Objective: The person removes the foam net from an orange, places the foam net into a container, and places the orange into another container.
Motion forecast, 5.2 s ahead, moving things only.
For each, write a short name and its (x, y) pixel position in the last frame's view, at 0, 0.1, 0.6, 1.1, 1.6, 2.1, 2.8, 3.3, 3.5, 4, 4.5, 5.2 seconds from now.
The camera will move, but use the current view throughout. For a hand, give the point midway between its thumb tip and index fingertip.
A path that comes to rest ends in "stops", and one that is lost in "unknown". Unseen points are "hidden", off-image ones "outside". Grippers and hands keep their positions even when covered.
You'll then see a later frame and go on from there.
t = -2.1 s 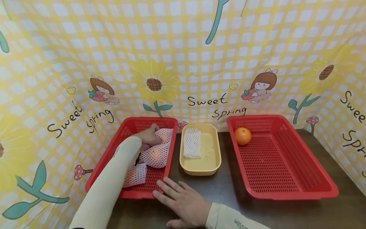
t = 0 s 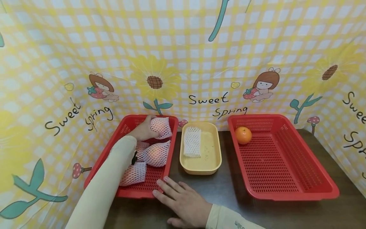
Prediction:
orange: (158, 128) (157, 126) (154, 126) (151, 126) (156, 129) (159, 131) (167, 136) (173, 141) (176, 142) (183, 148) (189, 159) (200, 173)
white foam net: (161, 128) (160, 126) (157, 126) (154, 126) (158, 130) (161, 131) (170, 137) (176, 142) (179, 143) (186, 148) (192, 159) (203, 175)
left hand: (154, 126) (153, 124) (150, 123) (148, 125) (151, 127) (154, 130) (164, 135) (170, 140) (173, 141) (179, 147) (185, 157) (195, 172)

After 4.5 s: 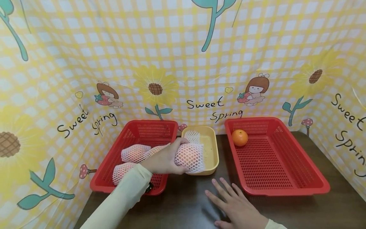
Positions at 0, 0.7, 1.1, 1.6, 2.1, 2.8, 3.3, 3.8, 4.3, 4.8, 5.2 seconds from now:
orange: (186, 157) (197, 170) (201, 181) (203, 193) (203, 202) stops
white foam net: (189, 158) (200, 172) (204, 183) (205, 194) (206, 203) (205, 205) (204, 205) (201, 204) stops
left hand: (183, 155) (192, 168) (196, 179) (198, 190) (198, 199) (199, 201) (199, 201) (192, 197) (188, 196) stops
right hand: (202, 206) (208, 206) (213, 207) (215, 210) (215, 211) (202, 209) (196, 211) (195, 211) (196, 209) (214, 211) (205, 200)

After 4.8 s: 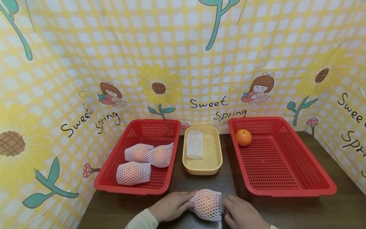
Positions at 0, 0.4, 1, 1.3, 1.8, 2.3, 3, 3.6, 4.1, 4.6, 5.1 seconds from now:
orange: (206, 204) (206, 203) (207, 203) (207, 202) (212, 201) (218, 199) (224, 197) (227, 189) (235, 179) (243, 164) (249, 151)
left hand: (191, 196) (190, 196) (192, 196) (191, 197) (186, 200) (184, 200) (184, 202) stops
right hand: (218, 211) (209, 200) (207, 206) (206, 207) (209, 200) (210, 197) (216, 195) (220, 187) (228, 177) (236, 162) (242, 150)

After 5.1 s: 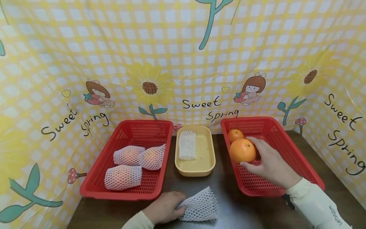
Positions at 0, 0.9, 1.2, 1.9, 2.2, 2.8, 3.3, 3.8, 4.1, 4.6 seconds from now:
orange: (242, 152) (247, 135) (246, 135) (242, 142) (241, 145) (240, 149) stops
right hand: (236, 151) (240, 134) (239, 134) (235, 141) (234, 145) (232, 148) stops

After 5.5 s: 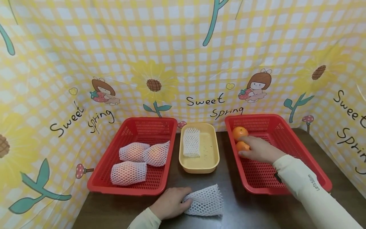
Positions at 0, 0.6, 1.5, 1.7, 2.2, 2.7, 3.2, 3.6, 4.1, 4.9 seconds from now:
white foam net: (204, 201) (206, 192) (208, 151) (208, 143) (204, 133) (206, 138) stops
left hand: (186, 199) (189, 193) (192, 156) (195, 147) (194, 136) (198, 148) (194, 141) (194, 140) (190, 131) (173, 132)
right hand: (231, 147) (228, 156) (229, 161) (229, 161) (229, 160) (229, 161) (229, 161) (229, 161) (224, 161) (194, 174)

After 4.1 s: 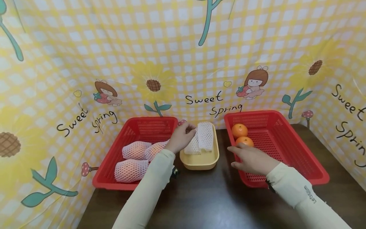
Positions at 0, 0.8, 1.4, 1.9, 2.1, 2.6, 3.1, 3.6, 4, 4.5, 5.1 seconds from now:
orange wrapped in foam net: (137, 150) (137, 150) (137, 150) (137, 150) (137, 150) (137, 150) (137, 149) (138, 148) (138, 146) (138, 145) (134, 137)
left hand: (190, 129) (173, 130) (157, 133) (143, 136) (140, 139) (135, 143) (136, 147) (138, 149) (138, 144) (140, 144) (135, 136)
right hand: (222, 157) (193, 170) (175, 184) (162, 198) (159, 203) (156, 202) (155, 197) (156, 198) unknown

